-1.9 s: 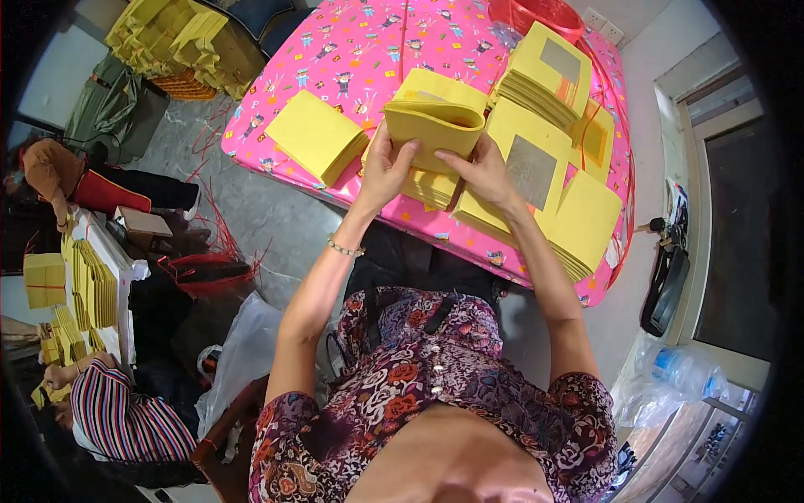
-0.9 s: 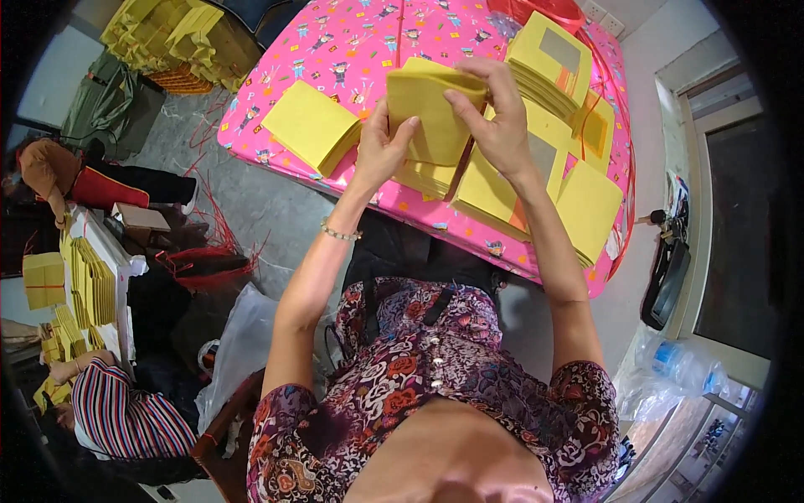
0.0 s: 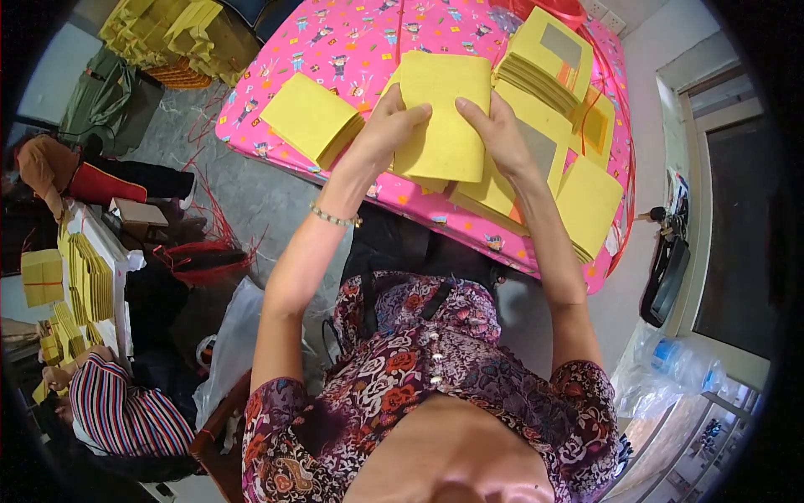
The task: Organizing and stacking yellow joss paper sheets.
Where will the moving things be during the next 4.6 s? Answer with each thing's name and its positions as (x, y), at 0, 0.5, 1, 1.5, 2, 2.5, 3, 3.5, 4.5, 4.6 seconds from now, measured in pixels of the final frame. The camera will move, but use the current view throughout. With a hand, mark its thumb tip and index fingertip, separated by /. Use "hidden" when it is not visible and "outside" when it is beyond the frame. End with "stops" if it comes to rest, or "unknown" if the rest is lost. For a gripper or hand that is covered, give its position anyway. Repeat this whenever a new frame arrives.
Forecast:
bundle of yellow joss paper: (442, 118) (455, 123) (442, 133) (422, 146) (415, 154) (404, 149) (390, 138) (366, 126) (347, 163) (341, 160)
left hand: (430, 105)/(434, 88) (438, 116)/(429, 83) (424, 124)/(416, 91) (404, 135)/(401, 107) (397, 139)/(398, 112) (384, 135)/(383, 110) (370, 127)/(372, 107) (344, 119)/(343, 102) (326, 159)/(324, 140) (321, 159)/(319, 139)
right hand: (459, 101)/(454, 89) (474, 119)/(471, 92) (474, 112)/(463, 100) (465, 108)/(460, 112) (446, 136)/(443, 136) (429, 150)/(426, 149) (418, 155)/(425, 162) (409, 162)/(421, 169) (380, 163)/(392, 167) (377, 166)/(388, 168)

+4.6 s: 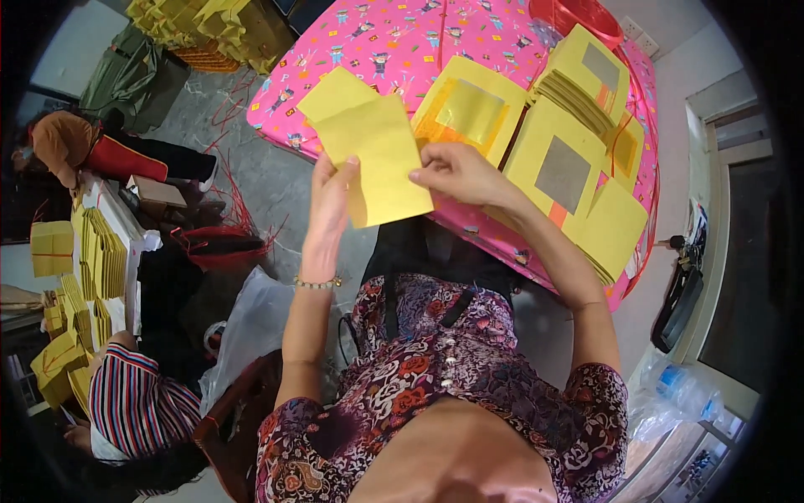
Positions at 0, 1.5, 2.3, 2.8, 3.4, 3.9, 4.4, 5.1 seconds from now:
bundle of yellow joss paper: (378, 160) (348, 112) stops
left hand: (357, 156)/(356, 136) (336, 113)/(327, 107) (337, 116)/(349, 91) (339, 115)/(345, 91) (419, 153)/(424, 136) (418, 151)/(424, 138) stops
right hand: (414, 170)/(424, 173) (380, 102)/(385, 93) (465, 165)/(471, 145) (472, 173)/(480, 169) (473, 161)/(480, 161) (474, 160)/(481, 162) (474, 159)/(481, 161) (475, 163)/(476, 155)

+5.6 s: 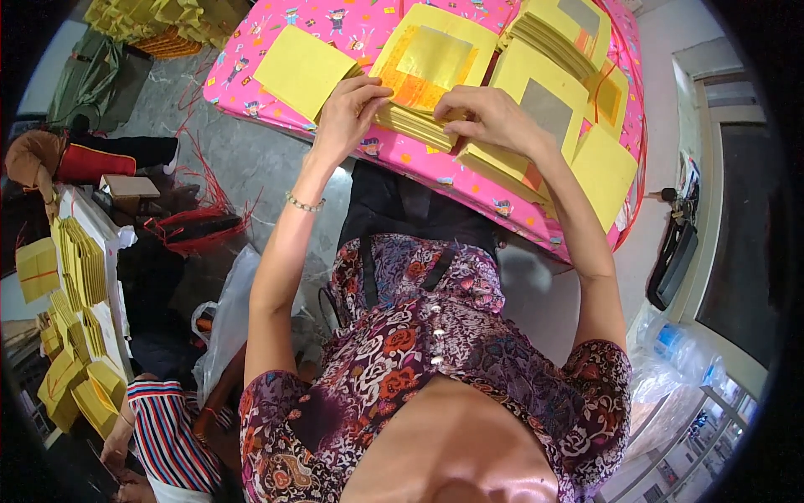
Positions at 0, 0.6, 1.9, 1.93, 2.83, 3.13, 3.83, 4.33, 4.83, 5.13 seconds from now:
bundle of yellow joss paper: (433, 58) (433, 59) (432, 59) (432, 59) (431, 59) (431, 57) (435, 53) (400, 25) (408, 40) (430, 79)
left hand: (379, 101)/(385, 90) (382, 104)/(385, 91) (385, 103)/(384, 93) (385, 102)/(384, 93) (385, 97)/(385, 89) (391, 103)/(385, 88) (406, 108)/(393, 88) (354, 74)/(352, 57) (356, 79)/(353, 58) (406, 88)/(408, 59)
right hand: (452, 128)/(448, 113) (457, 108)/(450, 102) (448, 111)/(454, 101) (448, 110)/(454, 100) (441, 123)/(450, 95) (443, 109)/(455, 98) (437, 98)/(437, 91) (480, 35)/(496, 11) (495, 20)/(485, 4) (476, 26)/(444, 18)

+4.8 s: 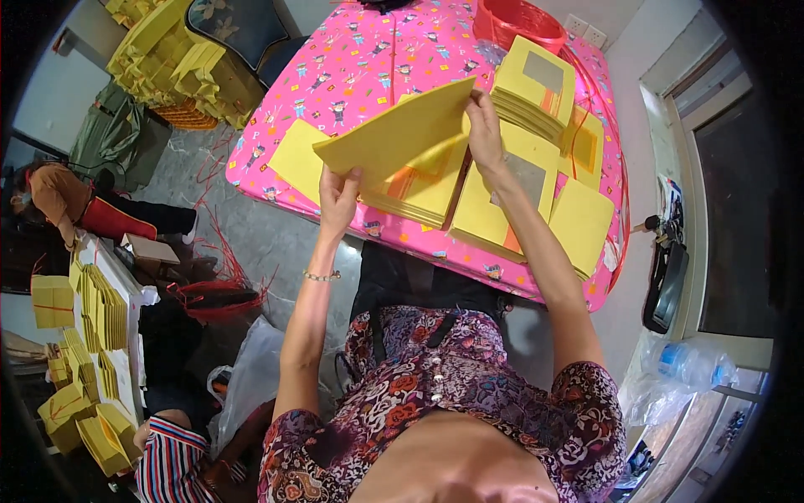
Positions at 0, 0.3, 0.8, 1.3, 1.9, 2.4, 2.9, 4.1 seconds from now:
bundle of yellow joss paper: (398, 131) (418, 165) (437, 176) (425, 168) (432, 169) (435, 179) (433, 181) (416, 192)
left hand: (357, 169)/(353, 150) (398, 177)/(398, 150) (413, 183)/(404, 155) (411, 169)/(412, 146) (416, 163)/(422, 150) (422, 169)/(415, 143) (417, 170)/(412, 145) (400, 174)/(404, 155)
right hand: (468, 102)/(458, 88) (451, 111)/(424, 108) (425, 153)/(410, 147) (431, 162)/(433, 139) (442, 166)/(437, 145) (445, 181)/(444, 146) (446, 172)/(445, 149) (437, 178)/(437, 187)

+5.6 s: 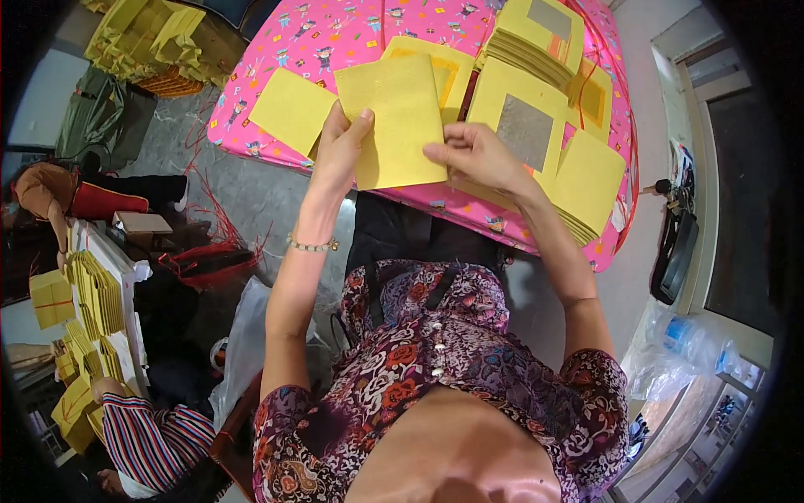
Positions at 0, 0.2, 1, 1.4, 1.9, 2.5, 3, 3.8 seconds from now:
bundle of yellow joss paper: (394, 123) (402, 136) (362, 152) (339, 156) (284, 104) (293, 111) (296, 109) (300, 112)
left hand: (372, 110)/(373, 92) (378, 122)/(379, 100) (348, 143)/(347, 120) (328, 151)/(329, 131) (273, 106)/(272, 105) (288, 111)/(280, 110) (300, 104)/(288, 76) (324, 96)/(303, 76)
right hand: (429, 145)/(430, 152) (440, 106)/(438, 118) (407, 138)/(416, 153) (385, 150)/(398, 159) (315, 84)/(327, 81) (329, 94)/(338, 85) (331, 97)/(339, 86) (418, 152)/(421, 124)

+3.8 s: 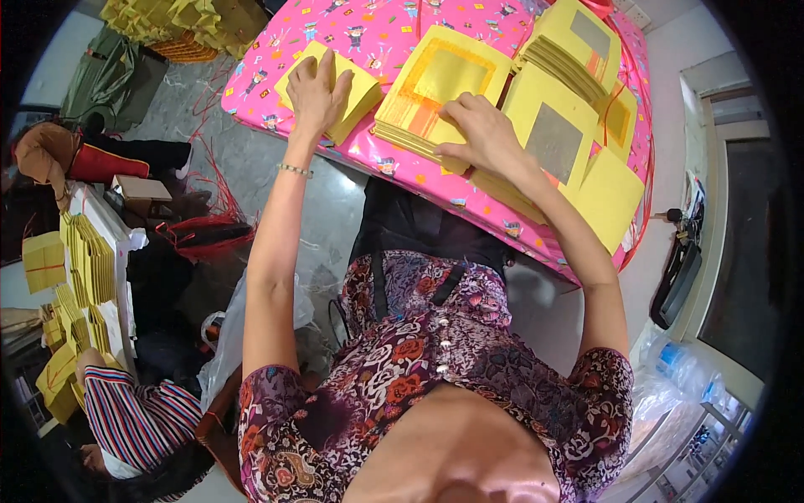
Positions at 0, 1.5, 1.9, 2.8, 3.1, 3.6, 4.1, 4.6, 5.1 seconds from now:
bundle of yellow joss paper: (445, 82) (450, 83) (451, 82) (443, 55) (434, 71) (443, 91) (475, 115) (454, 93) (453, 101)
left hand: (350, 75)/(330, 52) (399, 126)/(398, 107) (401, 127)/(400, 108) (374, 85)/(379, 72) (372, 95)/(368, 77) (384, 93)/(388, 72) (447, 109)/(451, 93) (427, 87)/(421, 76) (434, 86)/(436, 63)
right hand: (443, 145)/(450, 117) (448, 131)/(453, 132) (448, 129)/(454, 130) (527, 53)/(525, 41) (521, 55)/(504, 49) (529, 51)/(507, 40) (456, 82)/(435, 67) (476, 91)/(467, 67) (466, 105)/(461, 82)

